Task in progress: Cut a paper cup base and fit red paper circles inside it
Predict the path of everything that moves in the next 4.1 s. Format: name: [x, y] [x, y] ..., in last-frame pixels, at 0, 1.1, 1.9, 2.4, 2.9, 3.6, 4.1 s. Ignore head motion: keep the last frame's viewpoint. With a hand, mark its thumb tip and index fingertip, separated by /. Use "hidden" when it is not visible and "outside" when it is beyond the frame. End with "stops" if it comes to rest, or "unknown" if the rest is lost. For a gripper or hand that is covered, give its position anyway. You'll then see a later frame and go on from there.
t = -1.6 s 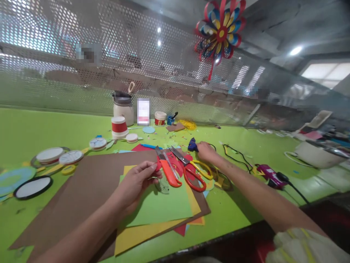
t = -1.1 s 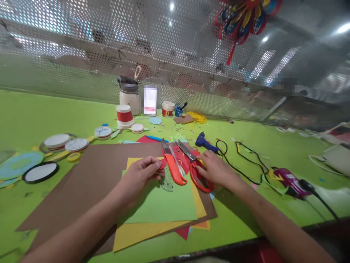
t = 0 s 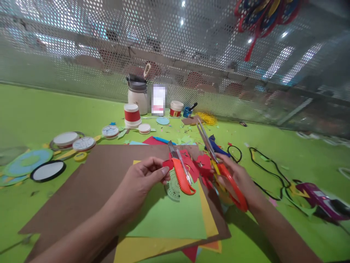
red-handled scissors: [223, 174] [213, 177] [213, 173] stops
left hand: [171, 168]/[168, 172] [168, 164]/[164, 171] [165, 164]/[165, 169] [168, 165]/[170, 170] stops
right hand: [214, 175]/[210, 157] [208, 180]/[205, 166] [216, 170]/[214, 161] stops

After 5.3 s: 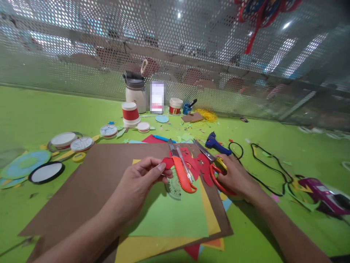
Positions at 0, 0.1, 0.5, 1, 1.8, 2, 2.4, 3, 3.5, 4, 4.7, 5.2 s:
small red paper circle: [167, 163] [168, 163] [168, 162] [170, 165] [177, 179] [177, 180] [182, 182] [185, 185] stops
red-handled scissors: [214, 169] [214, 169] [217, 167] [217, 165] [218, 170] [218, 169] [217, 175] stops
yellow-handled scissors: [218, 163] [219, 163] [220, 160] [220, 158] [219, 161] [219, 160] [221, 162] [225, 169] stops
left hand: [167, 165]/[168, 170] [167, 165]/[168, 170] [166, 164]/[169, 170] [170, 166]/[169, 171] [181, 180]/[173, 182] [180, 180]/[175, 180] [184, 185]/[185, 176] [186, 188]/[188, 181] [183, 185]/[182, 190] [183, 186]/[182, 189] [183, 185]/[182, 191] [182, 184]/[179, 191]
right hand: [221, 173]/[215, 157] [221, 172]/[216, 156] [223, 168]/[218, 153] [221, 165]/[217, 151] [214, 163]/[215, 155] [215, 162]/[215, 156] [204, 179]/[201, 166] [186, 194]/[186, 182] [188, 200]/[188, 185] [190, 192]/[190, 197] stops

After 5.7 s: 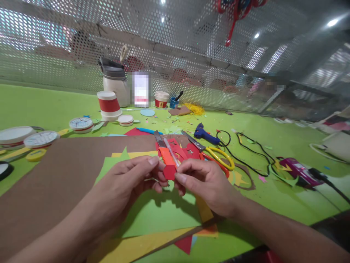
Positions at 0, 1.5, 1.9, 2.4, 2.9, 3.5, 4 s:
small red paper circle: [170, 172] [171, 172] [170, 171] [170, 170] [171, 177] [171, 172] [177, 171]
left hand: [162, 164]/[169, 174] [166, 171]/[164, 180] [170, 174]/[171, 179] [168, 172]/[167, 180] [174, 177]/[172, 186] [172, 175]/[171, 183] [172, 173]/[171, 181]
right hand: [175, 179]/[176, 184] [175, 179]/[177, 181] [174, 180]/[176, 182] [172, 179]/[174, 184] [175, 178]/[176, 183] [177, 173]/[178, 179] [178, 167]/[182, 178]

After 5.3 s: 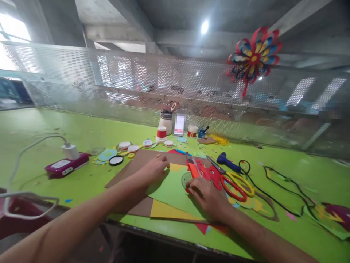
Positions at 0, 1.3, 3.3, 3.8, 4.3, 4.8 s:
small red paper circle: [188, 190] [172, 197] [180, 183] [164, 171] [147, 176] [147, 176]
left hand: [170, 171]/[172, 164] [127, 145]/[127, 143] [164, 130]/[163, 128] stops
right hand: [191, 191]/[189, 195] [177, 197]/[174, 197] [181, 178]/[182, 185] [162, 167]/[163, 169] [150, 170]/[149, 173] [166, 173]/[163, 174]

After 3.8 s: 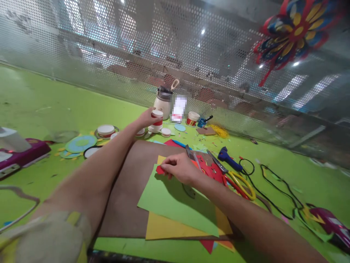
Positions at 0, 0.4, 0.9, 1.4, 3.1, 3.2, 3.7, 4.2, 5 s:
small red paper circle: [160, 170] [138, 176] [138, 176] [137, 179] [154, 143] [168, 140] [193, 162] [189, 164] [191, 165]
right hand: [158, 166]/[159, 168] [142, 169]/[141, 171] [164, 175]/[160, 175] [139, 184]/[138, 179] [154, 140]/[155, 137] [167, 139]/[167, 136] [192, 161]/[191, 159] [204, 156]/[196, 166] [197, 165]/[193, 170]

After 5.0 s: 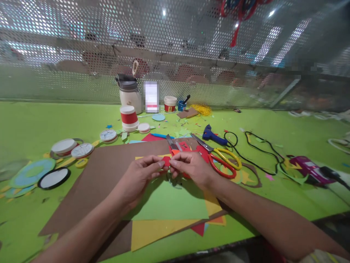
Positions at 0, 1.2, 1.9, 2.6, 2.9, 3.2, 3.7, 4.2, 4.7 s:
left hand: [166, 162]/[166, 166] [172, 168]/[170, 159] [171, 167]/[169, 159] stops
right hand: [170, 161]/[170, 166] [172, 158]/[175, 163] [176, 153]/[177, 160] [174, 156]/[176, 164] [173, 158]/[176, 165] [172, 159]/[176, 165] [173, 156]/[175, 165] [173, 158]/[175, 164] [174, 155]/[177, 162]

